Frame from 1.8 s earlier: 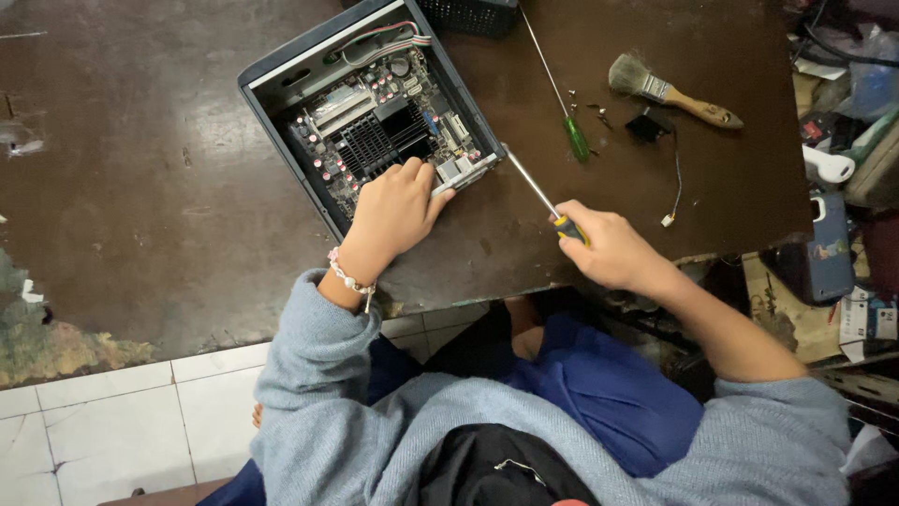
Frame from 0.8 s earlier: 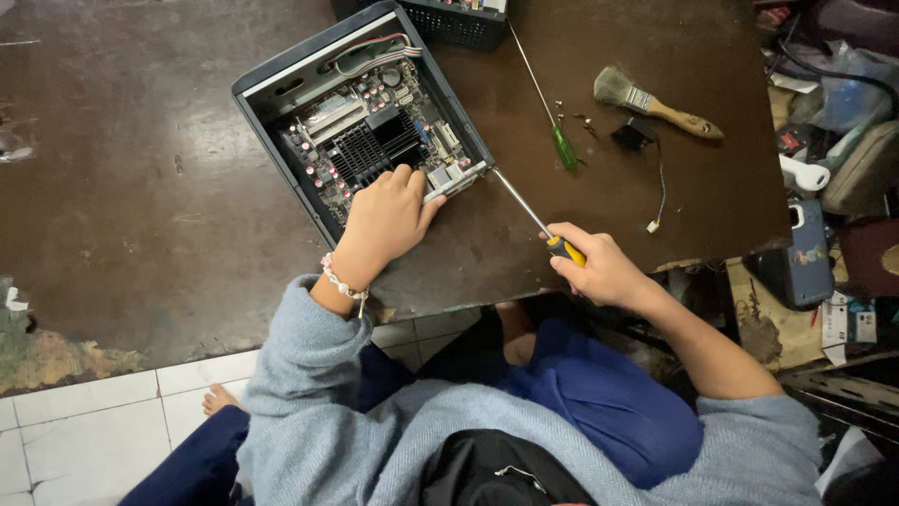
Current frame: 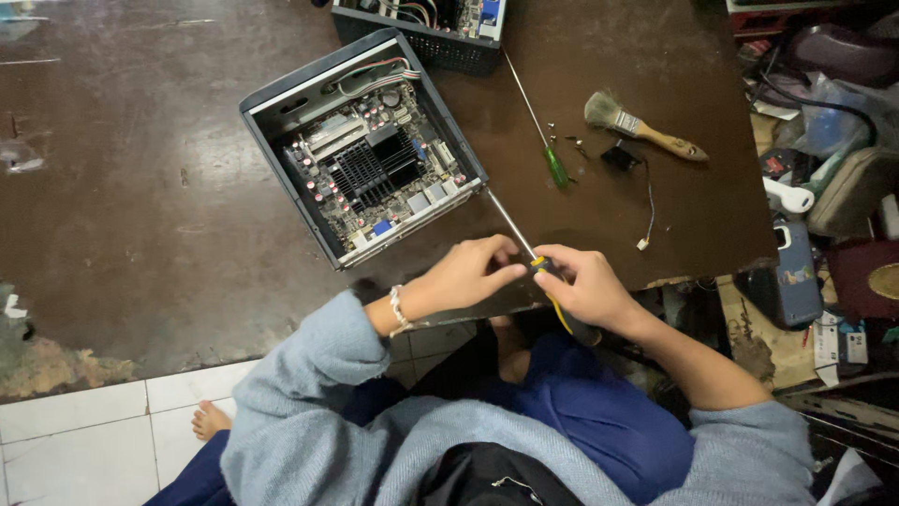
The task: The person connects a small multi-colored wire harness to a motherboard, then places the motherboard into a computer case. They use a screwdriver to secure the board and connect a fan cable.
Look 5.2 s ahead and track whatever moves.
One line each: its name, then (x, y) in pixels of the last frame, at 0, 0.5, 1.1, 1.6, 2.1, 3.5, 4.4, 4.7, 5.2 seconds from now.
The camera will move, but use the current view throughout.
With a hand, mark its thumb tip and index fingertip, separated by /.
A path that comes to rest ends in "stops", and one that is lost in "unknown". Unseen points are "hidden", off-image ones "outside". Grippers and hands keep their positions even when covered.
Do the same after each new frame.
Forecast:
yellow and black screwdriver: (537, 260) (532, 263) (542, 262) (549, 256) (545, 256) (521, 187) (513, 187) stops
left hand: (523, 270)/(515, 253) (526, 249)/(527, 250) (527, 238)/(537, 240) (529, 225)/(536, 229) (519, 216)/(532, 218) (511, 285)/(513, 310) (437, 220)/(429, 188) (435, 223)/(427, 187) (473, 222)/(438, 204)
right hand: (540, 279)/(531, 254) (525, 289)/(532, 243) (549, 316)/(563, 265) (576, 304)/(585, 267) (568, 302)/(571, 275) (533, 226)/(543, 196) (543, 169)/(563, 159) (550, 166)/(569, 152) (515, 153)/(520, 130)

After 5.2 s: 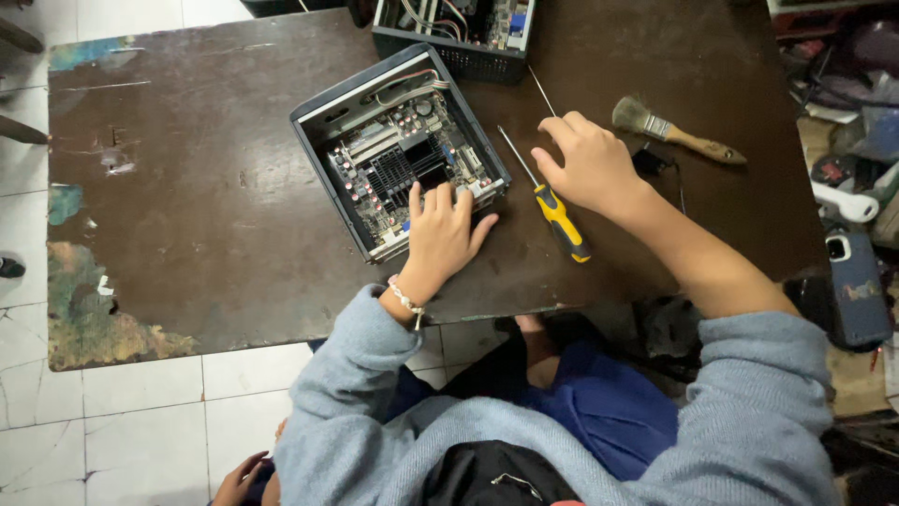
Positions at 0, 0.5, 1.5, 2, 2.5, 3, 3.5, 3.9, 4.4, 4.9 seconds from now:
open computer case with motherboard: (402, 152) (404, 223) (401, 209) (390, 208) (391, 185) (410, 218) (401, 206) stops
small black cooling fan with cable: (649, 162) (649, 162) (649, 162) (649, 162) (649, 162) (654, 168) (425, 211) (424, 224) (412, 221) (413, 226)
left hand: (498, 220)/(464, 203) (401, 293)/(383, 292) (317, 181)/(281, 146) (356, 195)/(299, 170) (386, 116)/(424, 90) (399, 150)/(416, 115) (369, 176)/(386, 174) (405, 236)/(403, 194) (416, 237)/(404, 212) (402, 201)/(399, 203)
right hand: (539, 154)/(544, 132) (517, 152)/(511, 129) (487, 238)/(491, 192) (455, 286)/(475, 274) (537, 236)/(535, 231) (657, 180)/(671, 171) (450, 207)/(425, 211) (451, 213)/(420, 207) (418, 149)/(386, 146) (410, 240)/(413, 210)

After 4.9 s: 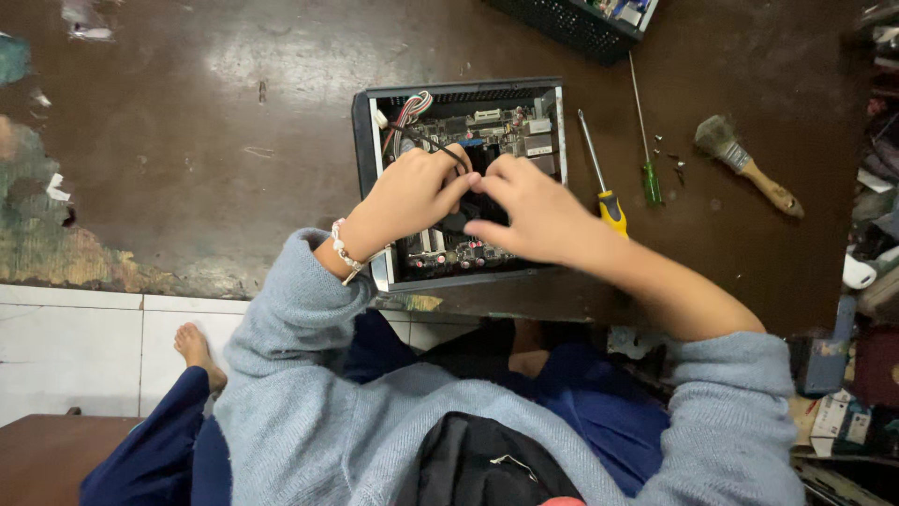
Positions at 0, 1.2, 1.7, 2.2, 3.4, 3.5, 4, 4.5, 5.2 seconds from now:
small black cooling fan with cable: (475, 211) (475, 207) (462, 186) (486, 173) hidden hidden hidden (453, 141) (458, 205)
left hand: (472, 181)/(466, 181) (420, 141)/(403, 105) (405, 143)/(392, 134) (417, 174)/(402, 155) (434, 204)/(412, 158) (434, 203)/(410, 160) (433, 201)/(413, 155) (432, 199)/(410, 157) (421, 191)/(410, 160)
right hand: (469, 227)/(477, 191) (454, 152)/(465, 133) (468, 89)/(435, 80) (435, 72)/(427, 49) (430, 107)/(427, 121) (415, 94)/(419, 116) (411, 114)/(410, 122) (490, 74)/(460, 79) (471, 100)/(444, 93)

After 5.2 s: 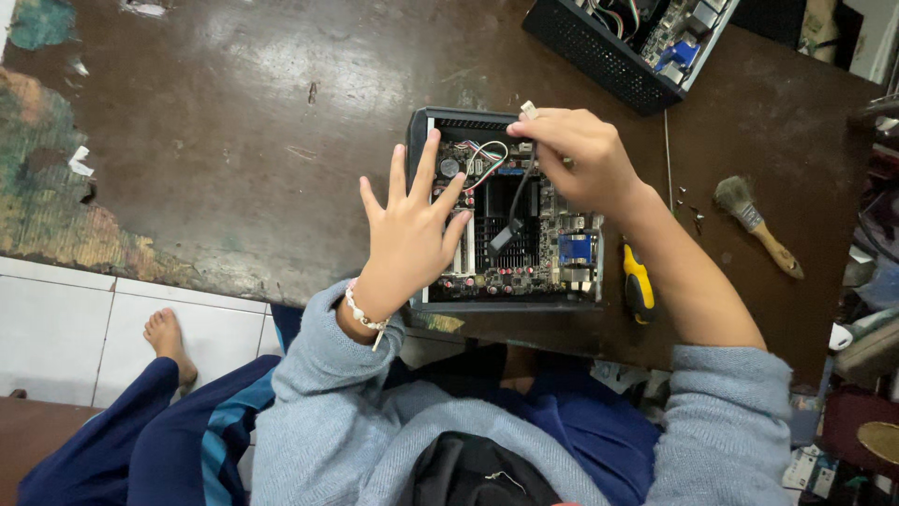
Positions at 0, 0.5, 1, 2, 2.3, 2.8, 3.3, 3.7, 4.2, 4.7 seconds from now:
small black cooling fan with cable: (506, 235) (495, 232) (507, 222) (533, 233) (517, 217) (512, 225) stops
left hand: (468, 215)/(460, 183) (474, 218)/(459, 175) (505, 230)/(503, 223) (511, 266)/(481, 166) (524, 254)/(502, 208) (467, 222)/(442, 181) (470, 225)/(443, 185) (470, 225)/(442, 186) (472, 226)/(441, 185) (464, 221)/(456, 183)
right hand: (536, 136)/(513, 126) (522, 131)/(514, 123) (506, 164)/(493, 165) (481, 157)/(487, 147) (452, 110)/(445, 122) (443, 127)/(453, 133) (452, 125)/(456, 140) (448, 125)/(454, 144) (452, 132)/(456, 152) (504, 255)/(511, 204)

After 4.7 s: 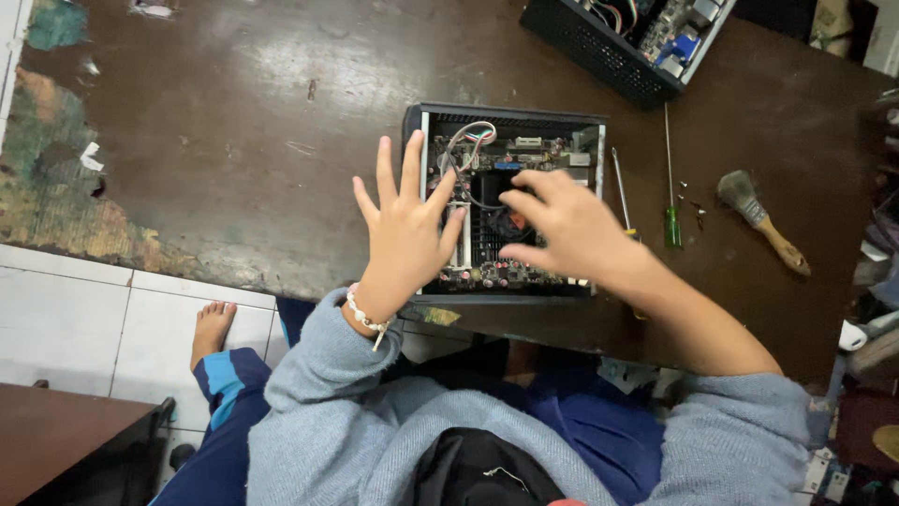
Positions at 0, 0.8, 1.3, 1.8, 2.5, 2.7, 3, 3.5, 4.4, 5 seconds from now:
left hand: (460, 215)/(452, 177) (508, 179)/(495, 173) (504, 158)/(502, 162) (505, 165)/(505, 171) (499, 169)/(503, 173) (500, 174)/(514, 174) (503, 252)/(503, 214) (492, 250)/(497, 218) (507, 228)/(504, 193) (489, 250)/(491, 199)
right hand: (500, 249)/(508, 198) (519, 233)/(520, 225) (517, 233)/(528, 222) (514, 249)/(525, 231) (520, 252)/(523, 250) (520, 245)/(529, 239) (517, 244)/(527, 215) (521, 246)/(524, 220) (527, 243)/(534, 213) (521, 246)/(525, 209)

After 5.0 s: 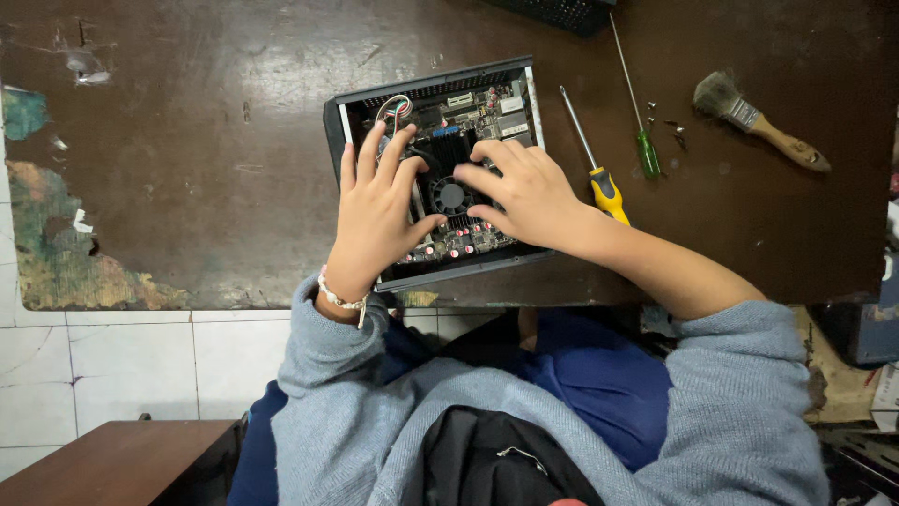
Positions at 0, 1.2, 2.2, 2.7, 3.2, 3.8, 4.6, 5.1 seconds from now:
small metal screw: (671, 124) (674, 121) (464, 178) (463, 176) (461, 176) hidden hidden hidden
right hand: (471, 211)/(463, 173) (678, 127)/(681, 115) (465, 172)/(467, 177) (462, 168)/(466, 173) (466, 166)/(468, 173) (485, 199)/(482, 183) (687, 88)/(677, 83) (678, 151)/(691, 146)

